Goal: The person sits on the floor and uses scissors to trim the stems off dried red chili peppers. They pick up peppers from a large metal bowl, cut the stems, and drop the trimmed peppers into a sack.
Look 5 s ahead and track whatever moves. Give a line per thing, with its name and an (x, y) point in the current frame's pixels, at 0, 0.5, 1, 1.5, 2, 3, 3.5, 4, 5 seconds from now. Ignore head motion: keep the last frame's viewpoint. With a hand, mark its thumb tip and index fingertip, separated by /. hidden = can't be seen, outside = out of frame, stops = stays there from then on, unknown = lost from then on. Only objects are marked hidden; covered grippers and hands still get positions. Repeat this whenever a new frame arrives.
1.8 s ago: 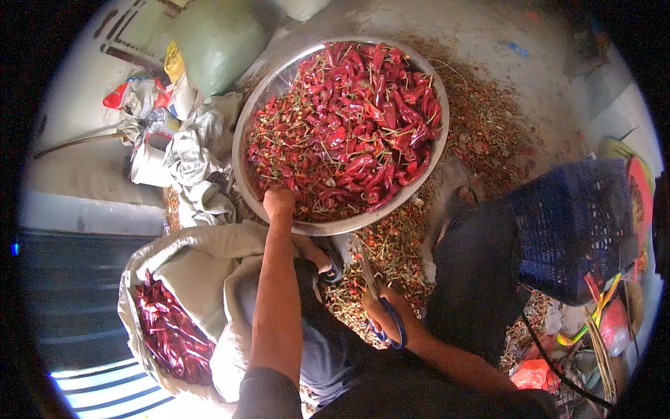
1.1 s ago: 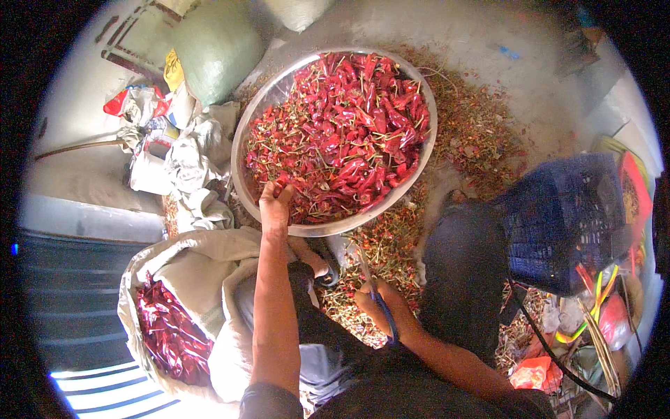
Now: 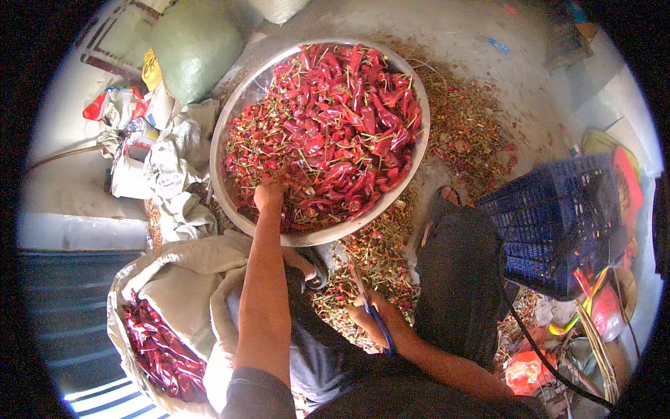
blue-handled scissors: (370, 307) (365, 307) (364, 310) (362, 306) (363, 304) (353, 306) (354, 310) (349, 309) (357, 314)
handful of dried red chili peppers: hidden (265, 191) (271, 223) (274, 230) (283, 238) (322, 293) (314, 314) (310, 313) (297, 286)
left hand: (284, 185)/(276, 187) (270, 189)/(262, 180) (267, 206)/(266, 203) (269, 210)/(268, 204) (276, 207)/(282, 211) (326, 274)/(331, 272) (326, 293)/(330, 294) (312, 282)/(315, 280) (289, 255)/(290, 258)
right hand: (350, 310)/(358, 311) (345, 314)/(355, 317) (344, 312)/(355, 314) (342, 310)/(356, 312) (343, 310)/(355, 310) (331, 324)/(349, 303) (336, 324)/(343, 305) (337, 326)/(355, 292) (339, 324)/(353, 319)

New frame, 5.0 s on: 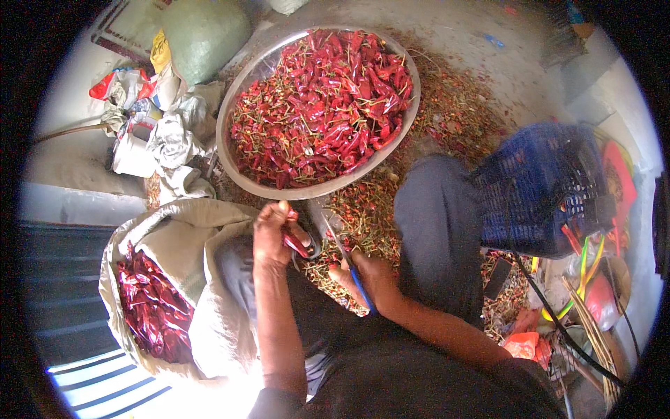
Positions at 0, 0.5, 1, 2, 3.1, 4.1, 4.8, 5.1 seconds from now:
blue-handled scissors: (350, 264) (306, 294) (307, 290) (331, 243) (289, 121) (291, 133) (288, 141) (292, 149)
handful of dried red chili peppers: (292, 237) (278, 216) (267, 200) (294, 247) (276, 145) (266, 141) (268, 165) (268, 154)
left hand: (286, 205)/(287, 209) (273, 183)/(268, 181) (271, 180)/(271, 179) (295, 219)/(297, 215) (271, 125)/(276, 124) (265, 134)/(269, 133) (266, 137)/(268, 130) (266, 146)/(263, 137)
right hand: (331, 273)/(345, 270) (298, 305)/(310, 287) (304, 294)/(309, 280) (318, 261)/(342, 240) (275, 123)/(295, 146) (269, 142)/(286, 147) (277, 156)/(299, 137) (281, 165)/(306, 148)

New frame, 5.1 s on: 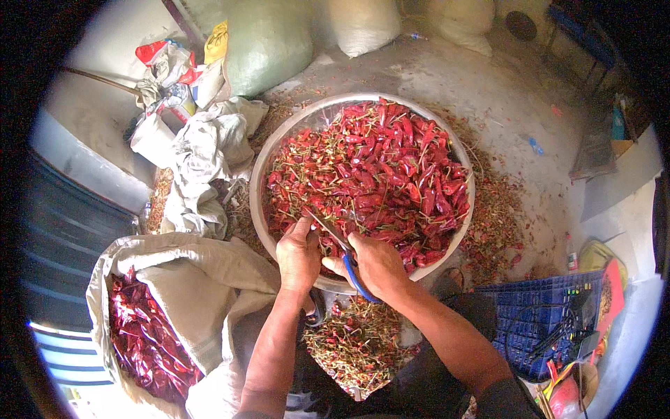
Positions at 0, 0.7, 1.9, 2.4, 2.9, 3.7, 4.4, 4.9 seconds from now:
blue-handled scissors: (344, 249) (349, 255) (343, 253) (369, 291) (349, 260) (348, 270) (363, 262) (344, 322)
handful of dried red chili peppers: (314, 239) (318, 265) (327, 286) (288, 258) (304, 241) (311, 260) (279, 287) hidden
left hand: (315, 230)/(314, 218) (314, 226)/(319, 221) (346, 257)/(348, 237) (295, 227)/(287, 212) (310, 241)/(306, 221) (320, 238)/(318, 227) (287, 291)/(278, 284) (144, 322)/(133, 315)
right hand: (330, 264)/(358, 252) (328, 265)/(345, 259) (367, 265)/(342, 278) (363, 317)/(379, 287) (335, 277)/(359, 254) (326, 283)/(344, 281) (370, 273)/(358, 272) (341, 344)/(346, 328)

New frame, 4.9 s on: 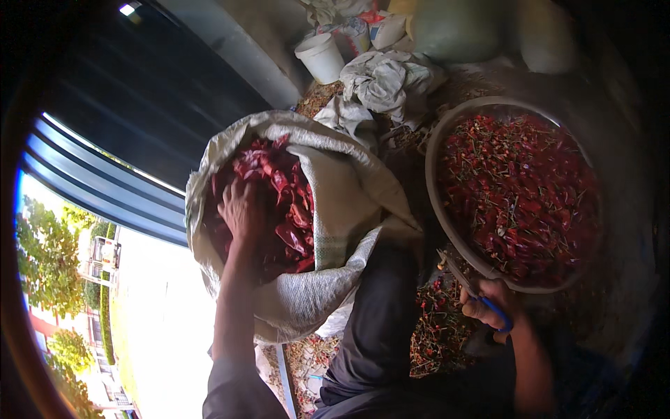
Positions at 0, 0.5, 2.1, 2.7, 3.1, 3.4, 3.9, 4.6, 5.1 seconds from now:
blue-handled scissors: (474, 292) (459, 311) (535, 258) (552, 246) (553, 241) (558, 241) (555, 241) (557, 250) (558, 243)
small bunch of dried red chili peppers: hidden hidden hidden (475, 224) (463, 218) (480, 274) hidden hidden hidden
left hand: (260, 196)/(252, 185) (257, 192)/(253, 187) (481, 224)/(477, 218) (477, 217)/(474, 216) (471, 218)/(471, 211) (483, 270)/(487, 267) (452, 330)/(454, 326) (425, 293)/(419, 293) (438, 315)/(436, 316)
right hand: (463, 310)/(467, 300) (449, 307)/(452, 313) (526, 270)/(540, 273) (540, 248)/(546, 254) (542, 242)/(545, 252) (545, 243)/(548, 259) (544, 243)/(547, 260) (551, 249)/(549, 264) (548, 237)/(543, 255)

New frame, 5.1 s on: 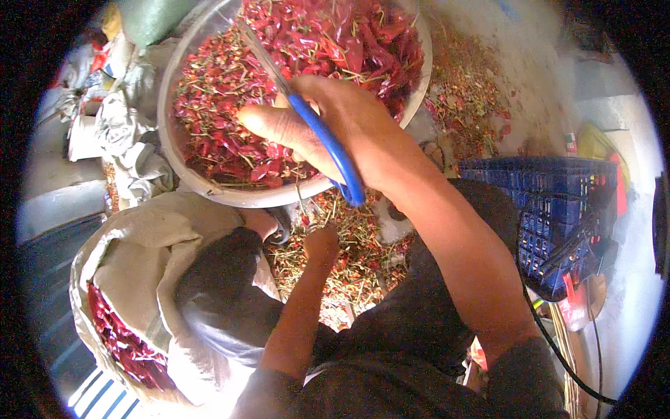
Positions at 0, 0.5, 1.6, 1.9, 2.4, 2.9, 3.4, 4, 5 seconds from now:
blue-handled scissors: (295, 102) (303, 70) (276, 125) (268, 134) (260, 135) (259, 168) (270, 231) (292, 252) (281, 154)
small bunch of dried red chili peppers: hidden (334, 255) (218, 131) (211, 117) (211, 143) (205, 182) (241, 234) (266, 259) (198, 142)
left hand: (329, 238)/(329, 239) (330, 250)/(329, 241) (205, 105)/(217, 97) (221, 113)/(212, 98) (214, 123)/(216, 117) (211, 164)/(209, 152) (240, 227)/(239, 224) (259, 248)/(257, 242) (207, 143)/(200, 134)
right hand: (247, 128)/(297, 134) (256, 77)/(298, 115) (248, 148)/(287, 124) (250, 156)/(283, 131) (243, 161)/(273, 122) (246, 192)/(263, 148) (262, 257)/(280, 228) (282, 275)/(307, 251) (250, 180)/(287, 169)

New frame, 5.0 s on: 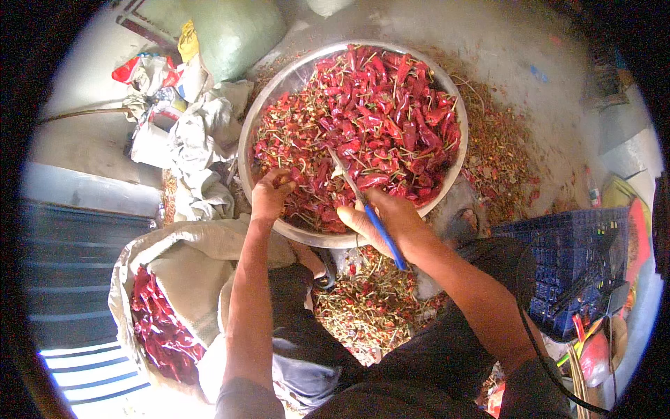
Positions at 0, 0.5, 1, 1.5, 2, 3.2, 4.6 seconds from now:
blue-handled scissors: (363, 203) (352, 224) (351, 221) (349, 223) (345, 247) (347, 260) (359, 231)
small bunch of dried red chili peppers: (285, 180) (295, 207) (299, 205) (296, 212) (300, 233) (305, 262) (287, 231)
left hand: (293, 183)/(287, 174) (301, 198)/(302, 188) (318, 203)/(314, 191) (305, 206)/(304, 195) (305, 228)/(305, 221) (303, 263)/(307, 254) (284, 209)/(284, 207)
right hand: (341, 216)/(364, 215) (336, 244)/(363, 222) (339, 238)/(363, 213) (335, 240)/(358, 215) (331, 259)/(353, 237) (337, 286)/(356, 250) (339, 245)/(370, 241)

